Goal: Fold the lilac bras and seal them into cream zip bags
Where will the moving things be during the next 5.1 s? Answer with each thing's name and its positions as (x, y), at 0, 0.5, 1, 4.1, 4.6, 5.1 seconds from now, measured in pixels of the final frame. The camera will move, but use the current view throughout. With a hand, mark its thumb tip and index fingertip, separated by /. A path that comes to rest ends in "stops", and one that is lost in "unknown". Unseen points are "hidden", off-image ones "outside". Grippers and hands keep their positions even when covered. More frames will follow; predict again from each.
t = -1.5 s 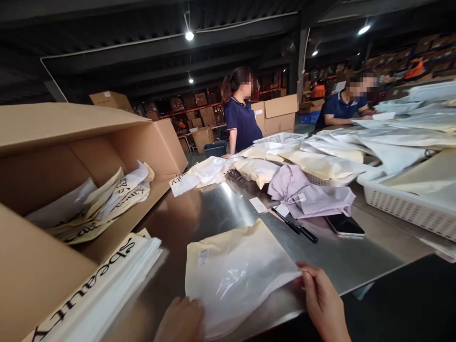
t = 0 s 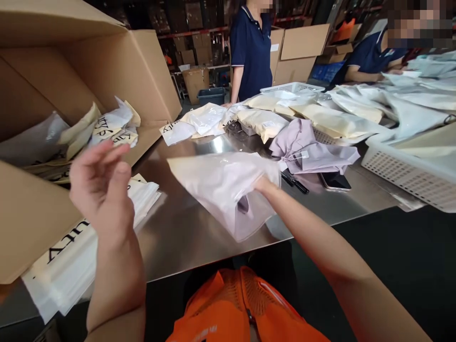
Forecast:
cream zip bag: hidden (212, 197) (191, 180) stops
lilac bra: hidden (246, 215) (232, 192) (206, 181) (226, 191) (230, 203)
left hand: (150, 164)/(136, 143) (198, 174)/(192, 178) (217, 184)/(215, 181) unknown

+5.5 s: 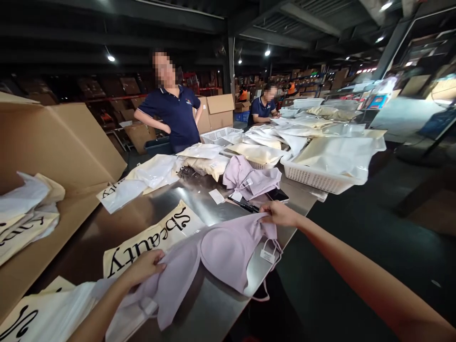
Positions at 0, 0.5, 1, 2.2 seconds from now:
cream zip bag: (146, 252) (146, 252) (146, 252) (140, 268)
left hand: (163, 266)/(158, 264) (136, 262)/(133, 258) (98, 276)/(85, 280) (188, 219)/(185, 221)
right hand: (258, 219)/(261, 220) (274, 206)/(281, 203) (270, 188)/(275, 190) (212, 283)/(213, 275)

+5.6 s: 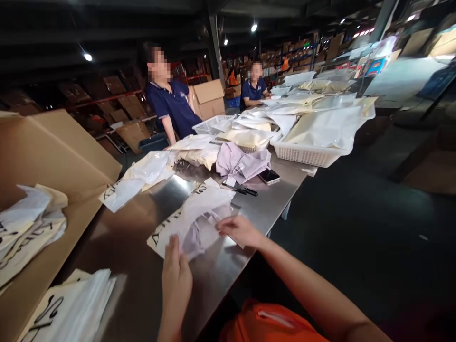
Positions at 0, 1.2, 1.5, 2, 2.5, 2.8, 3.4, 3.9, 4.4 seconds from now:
cream zip bag: (191, 220) (195, 220) (189, 234) (184, 247) (188, 260) (183, 271) (169, 211) (201, 255) (206, 251)
lilac bra: (199, 231) (203, 233) (191, 247) (182, 266) (181, 289) hidden hidden hidden hidden
left hand: (181, 246)/(178, 231) (168, 278)/(173, 280) (197, 269)/(211, 269) (223, 251)/(239, 262) unknown
right hand: (223, 221)/(223, 224) (235, 196)/(239, 202) (222, 207)/(227, 215) (217, 230)/(221, 241) (229, 268)/(240, 277) (223, 258)/(232, 264) (214, 211)/(221, 214) (254, 241)/(260, 240) (203, 243)/(195, 223)

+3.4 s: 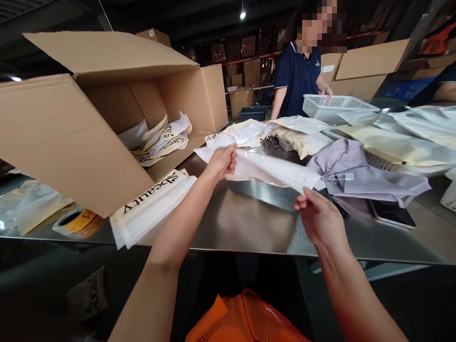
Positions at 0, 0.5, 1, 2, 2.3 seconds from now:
cream zip bag: (260, 168) (254, 219) (256, 221) (279, 202) (267, 183)
right hand: (301, 191)/(301, 200) (311, 252)/(318, 259) (257, 214)/(258, 196) (337, 188)/(320, 192) (330, 206)/(287, 189)

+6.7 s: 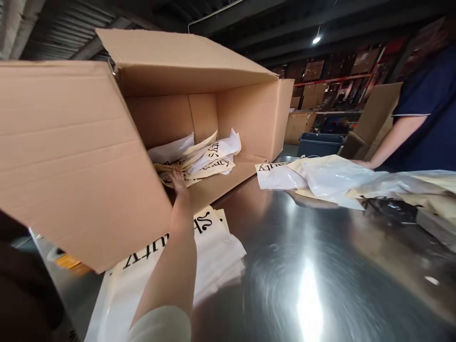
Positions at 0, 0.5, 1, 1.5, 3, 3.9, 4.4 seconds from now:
cream zip bag with white garment: hidden hidden hidden (320, 244) (317, 253) stops
cream zip bag with white garment: hidden hidden hidden (447, 308) outside outside outside

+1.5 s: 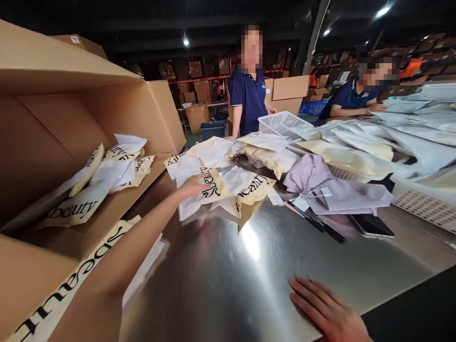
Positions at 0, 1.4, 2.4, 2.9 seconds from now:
cream zip bag with white garment: (246, 190) (228, 229) (248, 273) (255, 271)
right hand: (320, 316)/(291, 295) (308, 278)/(290, 259) (322, 293)/(311, 259) (321, 278)/(334, 257)

